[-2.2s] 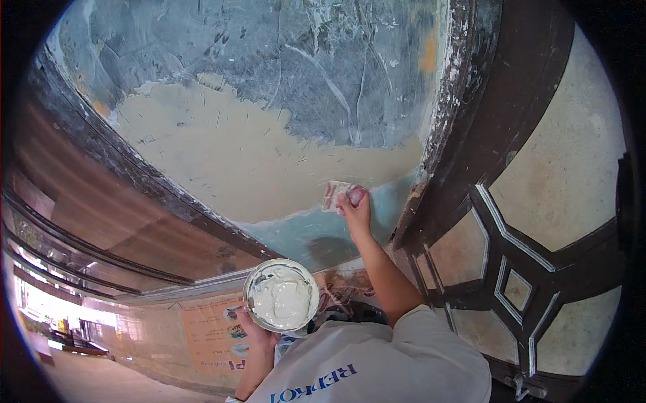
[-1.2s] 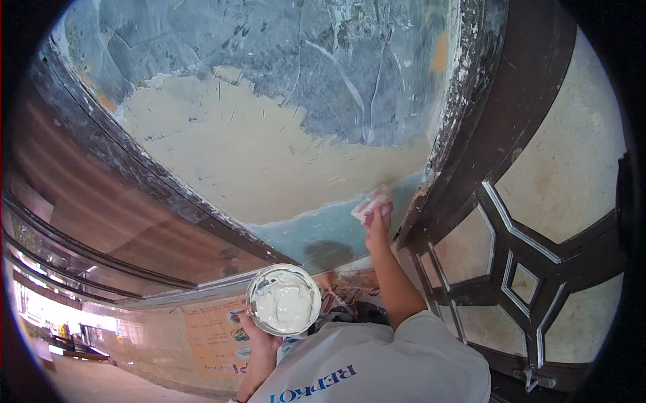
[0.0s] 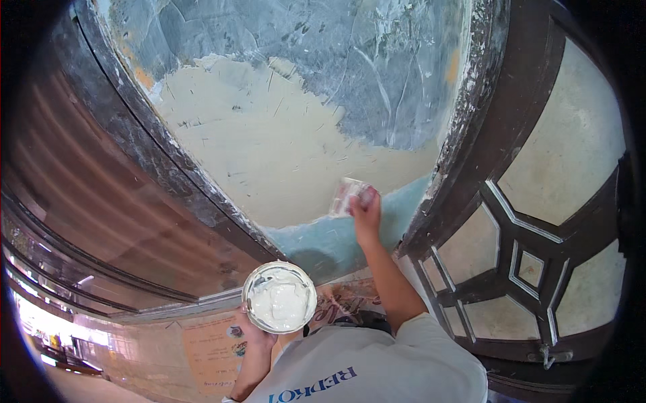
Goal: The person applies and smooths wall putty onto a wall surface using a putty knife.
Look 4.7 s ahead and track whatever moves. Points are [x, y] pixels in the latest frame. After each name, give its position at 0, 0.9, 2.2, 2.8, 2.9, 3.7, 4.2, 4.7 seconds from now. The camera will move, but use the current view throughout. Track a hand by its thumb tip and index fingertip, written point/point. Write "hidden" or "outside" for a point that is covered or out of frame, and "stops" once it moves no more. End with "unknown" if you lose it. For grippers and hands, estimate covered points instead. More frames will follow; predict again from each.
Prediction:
round can of white putty: [280, 297] [285, 300] [324, 286] [340, 272] [344, 273] [341, 283] [341, 282] [346, 283]
red plastic putty scraper: [351, 197] [399, 197] [403, 210] [397, 245] [387, 243] [376, 247] [379, 245] [382, 247]
left hand: [239, 302]/[261, 285] [246, 309]/[266, 289] [284, 300]/[301, 276] [302, 292]/[318, 263] [303, 293]/[318, 264] [298, 303]/[322, 269] [304, 301]/[322, 270] [305, 300]/[325, 268]
right hand: [355, 197]/[364, 189] [400, 196]/[402, 195] [417, 207]/[413, 192] [406, 230]/[393, 215] [398, 233]/[380, 220] [380, 231]/[361, 220] [385, 228]/[366, 217] [388, 232]/[368, 218]

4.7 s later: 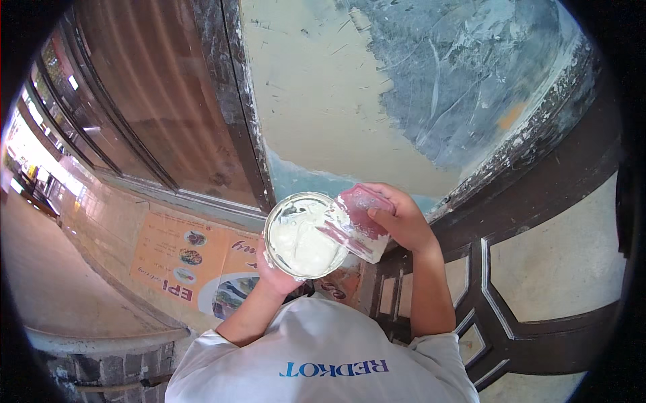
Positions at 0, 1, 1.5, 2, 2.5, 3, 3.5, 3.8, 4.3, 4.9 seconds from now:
round can of white putty: [308, 236] [294, 221] [271, 199] [253, 176] [243, 171] [239, 167] [242, 167] [241, 169] [235, 167] [240, 172]
red plastic putty scraper: [357, 222] [365, 224] [361, 202] [406, 93] outside outside outside outside outside outside
left hand: [264, 227]/[299, 211] [242, 215]/[281, 195] [223, 192]/[259, 173] [211, 168]/[248, 152] [203, 162]/[237, 149] [202, 158]/[236, 146] [208, 156]/[241, 146] [207, 157]/[239, 147] stops
right hand: [370, 211]/[361, 189] [369, 230]/[375, 219] [365, 209]/[375, 200] [411, 90]/[439, 88] outside outside outside outside outside outside

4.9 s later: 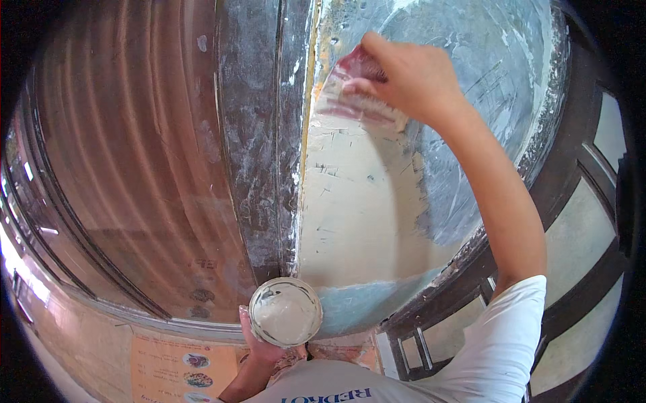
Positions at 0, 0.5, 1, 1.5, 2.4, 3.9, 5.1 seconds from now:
round can of white putty: [286, 312] [284, 313] [279, 304] [287, 308] [275, 306] [276, 307] [269, 312]
red plastic putty scraper: [355, 92] [382, 66] [322, 288] [307, 298] [314, 274] [363, 91] [357, 127]
left hand: [240, 309]/[274, 293] [238, 309]/[273, 292] [230, 304]/[266, 281] [237, 308]/[276, 285] [225, 306]/[260, 281] [228, 308]/[261, 284] [222, 312]/[255, 290]
right hand: [357, 82]/[375, 54] [376, 58]/[406, 37] [315, 280]/[329, 258] [297, 292]/[308, 266] [313, 276]/[319, 249] [357, 80]/[388, 56] [358, 109]/[384, 85]

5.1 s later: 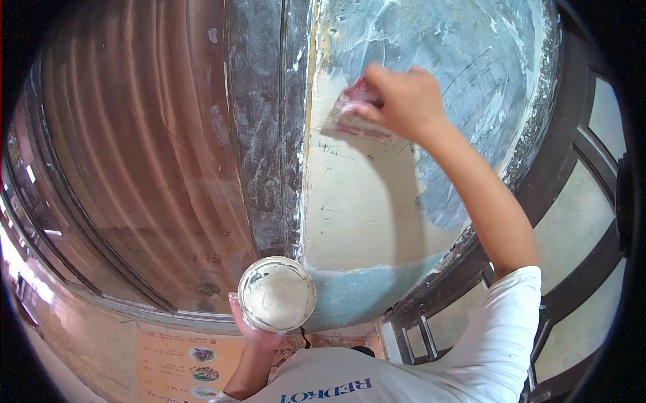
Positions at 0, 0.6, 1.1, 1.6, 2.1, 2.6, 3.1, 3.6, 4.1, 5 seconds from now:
round can of white putty: [277, 294] [281, 298] [278, 299] [283, 298] [285, 301] [290, 301] [291, 303] [285, 300] [304, 298] [338, 292]
red plastic putty scraper: [358, 111] [384, 87] [333, 160] [362, 147] [407, 113] [427, 111] [350, 161] [325, 226] [333, 229] [399, 252]
left hand: [230, 295]/[263, 273] [236, 298]/[269, 277] [233, 300]/[264, 277] [236, 298]/[269, 276] [240, 301]/[273, 281] [243, 300]/[276, 280] [246, 302]/[281, 281] [240, 303]/[271, 279] unknown
right hand: [359, 94]/[383, 73] [374, 88]/[400, 72] [335, 135]/[360, 112] [363, 135]/[389, 122] [404, 102]/[430, 101] [419, 104]/[443, 108] [355, 159]/[379, 151] [324, 220]/[336, 208] [333, 220]/[352, 208] [405, 237]/[407, 239]

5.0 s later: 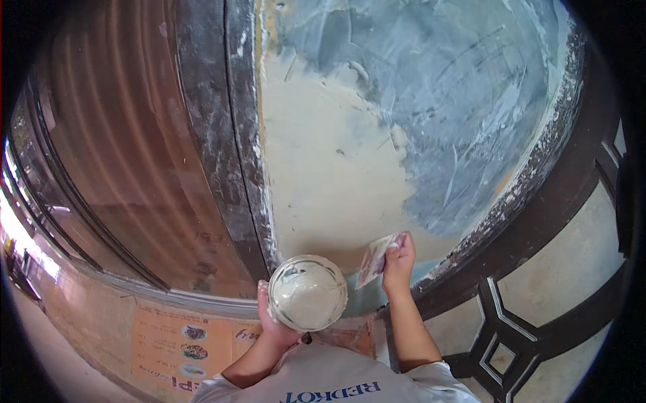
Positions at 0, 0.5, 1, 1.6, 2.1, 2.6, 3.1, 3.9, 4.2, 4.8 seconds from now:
round can of white putty: [308, 293] [330, 305] [340, 317] [346, 318] [320, 308] [294, 294] [295, 287] [292, 292] [291, 299] [306, 302]
red plastic putty scraper: [378, 258] [369, 294] [411, 310] [418, 305] [391, 301] [362, 270] [337, 243] [354, 262] [375, 271] [416, 217]
left hand: [260, 284]/[300, 271] [279, 298]/[320, 280] [289, 316]/[325, 292] [294, 332]/[326, 297] [269, 330]/[297, 291] [241, 317]/[268, 275] [240, 296]/[280, 264] [237, 282]/[285, 267] [238, 286]/[285, 275] [251, 289]/[294, 276]
right hand: [385, 244]/[390, 244] [370, 278]/[374, 272] [409, 300]/[415, 290] [425, 294]/[432, 281] [417, 301]/[409, 295] [367, 301]/[364, 298] [355, 286]/[346, 276] [374, 263]/[369, 259] [389, 263]/[387, 249] [426, 214]/[437, 214]

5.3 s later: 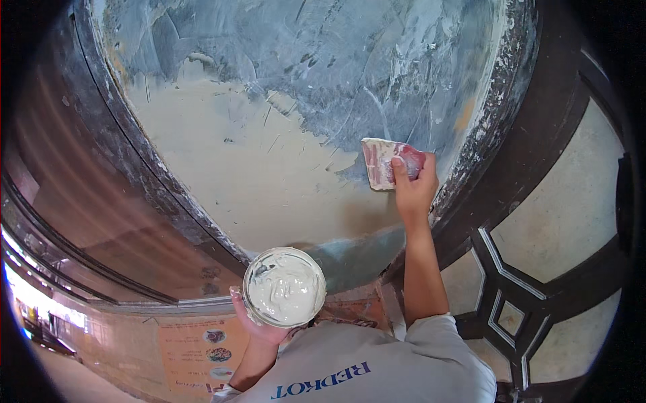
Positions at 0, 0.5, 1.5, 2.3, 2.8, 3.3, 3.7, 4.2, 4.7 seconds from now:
round can of white putty: hidden hidden [293, 279] [299, 283] [305, 283] [311, 283] [294, 279] [284, 271] [273, 273]
red plastic putty scraper: [392, 162] [364, 183] [361, 191] [392, 185] [375, 195] [380, 194] [358, 225] [336, 235] [298, 243]
right hand: [388, 162]/[401, 158] [377, 176]/[391, 168] [364, 195]/[379, 185] [394, 182]/[406, 180] [384, 189]/[398, 186] [384, 190]/[396, 186] [368, 222]/[376, 215] [345, 236]/[353, 229] [317, 254]/[315, 247]

